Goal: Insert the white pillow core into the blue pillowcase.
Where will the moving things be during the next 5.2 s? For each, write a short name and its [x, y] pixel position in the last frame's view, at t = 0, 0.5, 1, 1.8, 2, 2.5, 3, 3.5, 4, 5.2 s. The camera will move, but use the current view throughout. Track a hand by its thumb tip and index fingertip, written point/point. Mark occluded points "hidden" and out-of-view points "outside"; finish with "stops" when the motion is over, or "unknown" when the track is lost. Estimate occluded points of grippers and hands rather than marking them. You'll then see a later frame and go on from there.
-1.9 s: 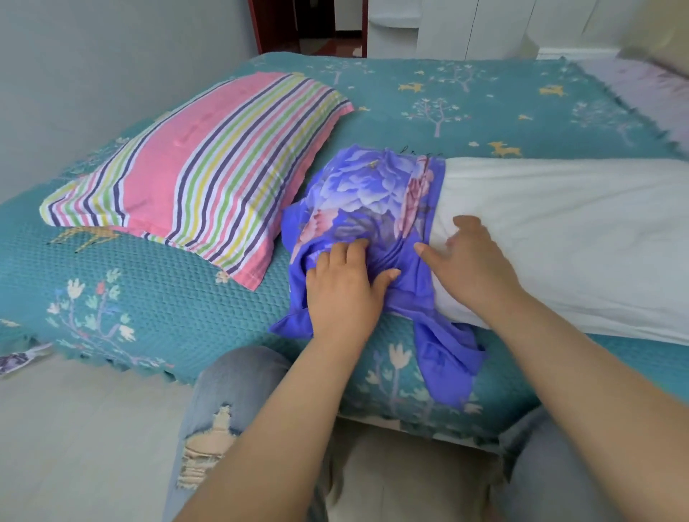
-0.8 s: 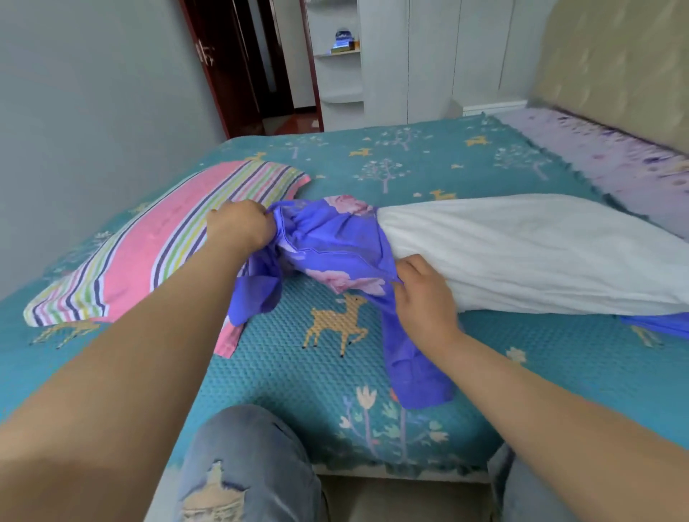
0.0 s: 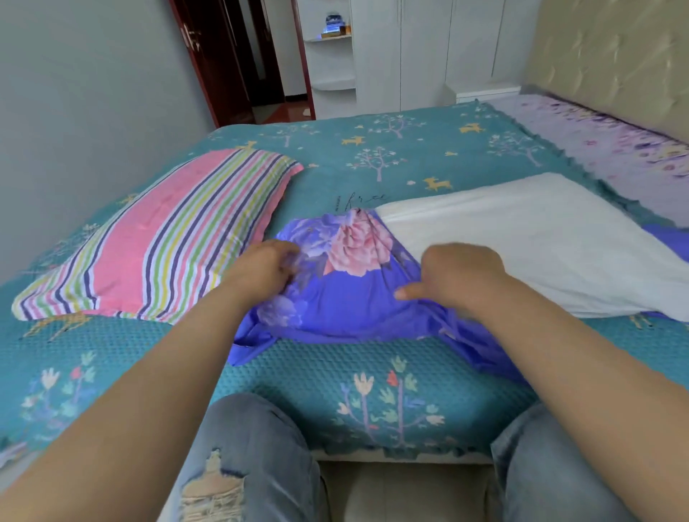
blue floral pillowcase: [344, 282] [355, 294] [356, 278] [336, 268] [350, 271] [352, 285] [351, 283] [361, 270] [355, 278] [351, 279]
white pillow core: [511, 242] [506, 246] [508, 247] [492, 256] [507, 242] [507, 248] [507, 248] [489, 250] [458, 256] [459, 257]
left hand: [293, 268]/[294, 253] [363, 245]/[364, 251] [336, 284]/[323, 280] [280, 228]/[273, 237] [269, 249]/[263, 255] [357, 270]/[341, 235] [320, 265]/[321, 265] [282, 254]/[278, 256] [261, 310]/[257, 326] [263, 354]/[275, 330]
right hand: [397, 291]/[436, 281] [370, 272]/[371, 290] [431, 255]/[423, 261] [386, 333]/[405, 301] [436, 293]/[459, 276] [397, 278]/[413, 273] [414, 260]/[408, 222] [312, 307]/[337, 285] [300, 296]/[309, 297] [343, 258]/[349, 270]

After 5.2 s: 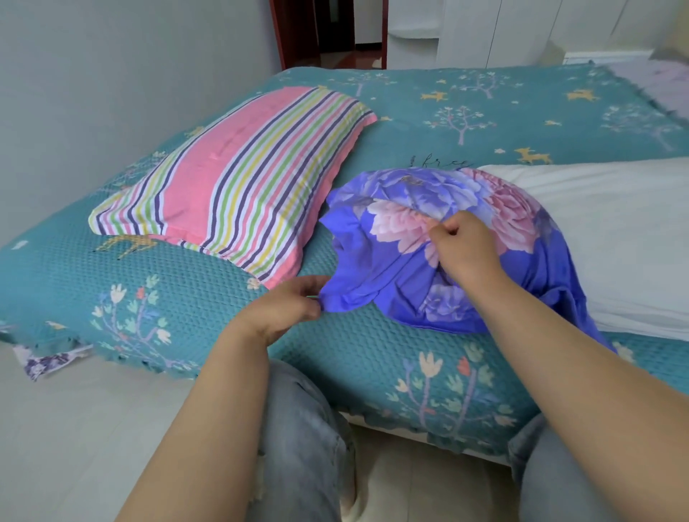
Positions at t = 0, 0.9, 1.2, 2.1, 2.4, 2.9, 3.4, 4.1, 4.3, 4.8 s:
blue floral pillowcase: [441, 248] [428, 251] [442, 253] [443, 247] [447, 248] [457, 247] [447, 255] [433, 249] stops
white pillow core: [608, 242] [622, 240] [636, 245] [645, 242] [636, 237] [638, 244] [622, 248] [616, 240] stops
left hand: [329, 313]/[343, 289] [315, 243]/[318, 243] [357, 243]/[368, 216] [378, 211]/[382, 213] [430, 212]/[424, 210] [345, 269]/[352, 274] [336, 287]/[345, 289] [339, 213]/[337, 226] [352, 221]/[351, 238] [368, 205]/[373, 207]
right hand: [435, 221]/[440, 237] [456, 287]/[471, 285] [434, 286]/[447, 284] [440, 250]/[454, 260] [430, 249]/[459, 261] [385, 291]/[412, 285] [388, 328]/[396, 328] [409, 259]/[445, 247] [425, 235]/[440, 235] [449, 228]/[459, 239]

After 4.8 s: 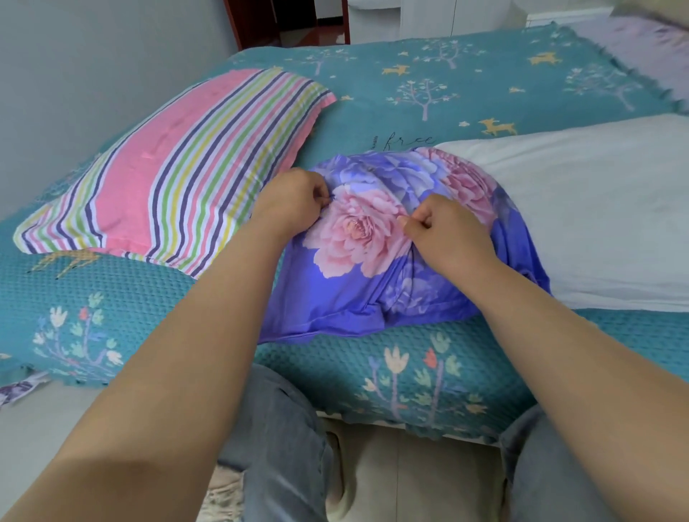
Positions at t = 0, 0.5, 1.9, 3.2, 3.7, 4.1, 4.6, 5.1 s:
blue floral pillowcase: [393, 242] [403, 239] [402, 229] [415, 258] [407, 274] [409, 260] [410, 263] [419, 267]
white pillow core: [576, 213] [579, 214] [613, 209] [650, 195] [624, 178] outside outside outside
left hand: [318, 197]/[324, 198] [344, 198]/[327, 185] [328, 199]/[308, 203] [335, 258]/[357, 243] [325, 172]/[333, 198] [314, 81]/[313, 86] [376, 81]/[376, 93] outside/[384, 59]
right hand: [402, 215]/[414, 226] [427, 224]/[440, 228] [489, 216]/[511, 227] [411, 169]/[442, 171] [402, 179]/[440, 191] [443, 143]/[477, 167] [399, 90]/[423, 95] [491, 59]/[504, 73]

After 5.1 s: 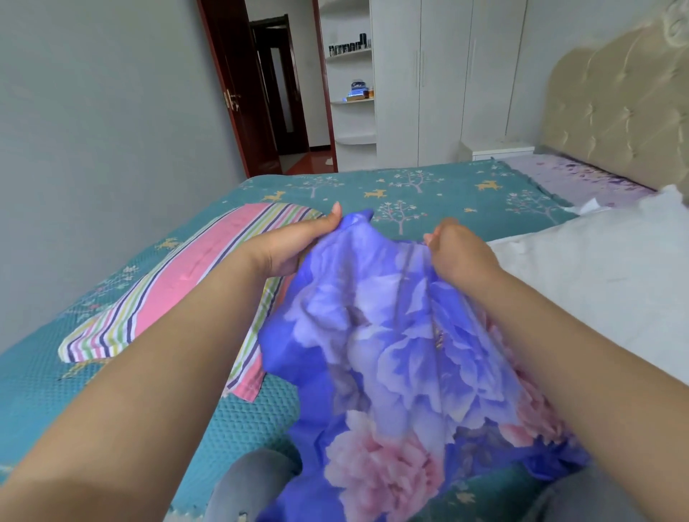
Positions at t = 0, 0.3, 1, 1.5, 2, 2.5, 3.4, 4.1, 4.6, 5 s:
blue floral pillowcase: [398, 366] [405, 377] [396, 399] [376, 421] [381, 429] [387, 432] [387, 434] [382, 428] stops
white pillow core: [603, 285] [599, 294] [580, 302] [553, 301] [551, 318] [563, 325] [554, 326] [525, 319] [514, 323] [508, 321]
left hand: [346, 210]/[364, 235] [350, 269]/[362, 265] [333, 300]/[347, 295] [325, 314]/[332, 313] [347, 303]/[351, 316] [361, 292]/[353, 297] [322, 341]/[343, 330] [295, 316]/[301, 321] [287, 367]/[310, 355] [284, 364]/[298, 366]
right hand: [429, 231]/[439, 236] [389, 241]/[400, 247] [382, 246]/[395, 248] [340, 328]/[375, 331] [393, 311]/[396, 328] [405, 307]/[412, 315] [377, 308]/[396, 333] [358, 314]/[373, 338] [363, 309]/[376, 331] [334, 327]/[363, 335]

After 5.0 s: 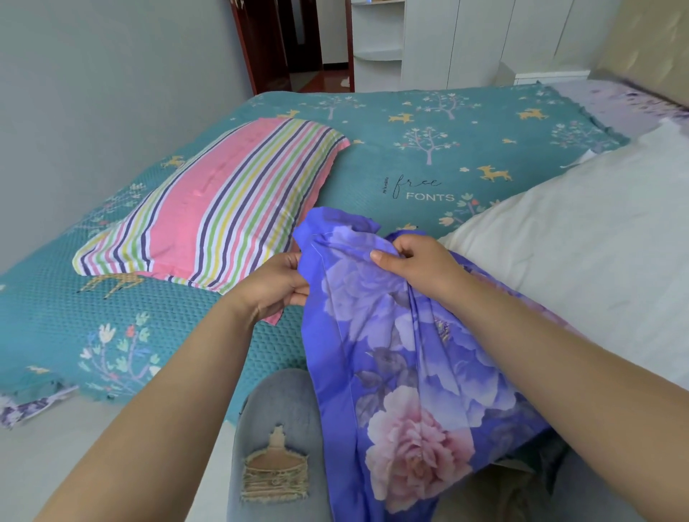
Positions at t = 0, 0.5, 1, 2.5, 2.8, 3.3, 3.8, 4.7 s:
blue floral pillowcase: [415, 355] [411, 362] [422, 358] [435, 205] [432, 190] [405, 236] [418, 231] [429, 224]
white pillow core: [587, 253] [579, 246] [597, 237] [662, 225] [677, 219] [582, 226] [597, 229] [593, 239]
left hand: [313, 288]/[332, 290] [348, 278]/[352, 276] [332, 231]/[340, 257] [309, 131]/[303, 129] [290, 100]/[289, 116] [392, 247]/[369, 227] [397, 222]/[370, 216] [493, 242]/[498, 245]
right hand: [371, 251]/[405, 262] [378, 245]/[393, 261] [408, 223]/[432, 224] [568, 88]/[593, 120] [627, 43]/[654, 64] [476, 221]/[486, 235] [532, 213]/[537, 227] [493, 242]/[492, 242]

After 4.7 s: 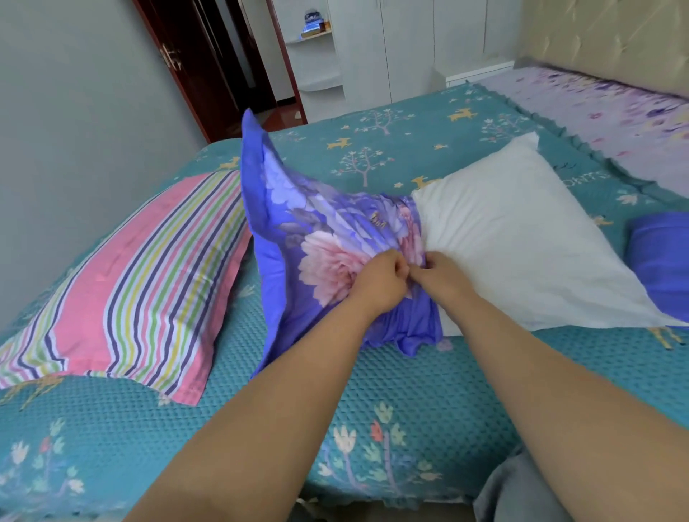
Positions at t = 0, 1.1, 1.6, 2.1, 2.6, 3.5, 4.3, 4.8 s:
blue floral pillowcase: [334, 264] [319, 286] [321, 257] [341, 289] [332, 257] [333, 331] [318, 358] [322, 340]
white pillow core: [495, 248] [486, 250] [493, 249] [491, 239] [486, 207] [543, 283] [513, 303] [516, 306]
left hand: [399, 270]/[403, 274] [252, 321]/[233, 335] [205, 224]/[205, 238] [228, 315]/[216, 319] [264, 304]/[267, 271] [297, 278]/[279, 278] [369, 281]/[369, 294] [293, 300]/[290, 282]
right hand: [404, 268]/[407, 266] [380, 293]/[411, 286] [422, 313]/[439, 300] [471, 299]/[474, 292] [447, 273]/[454, 238] [384, 227]/[418, 244] [335, 324]/[351, 309] [395, 273]/[390, 292]

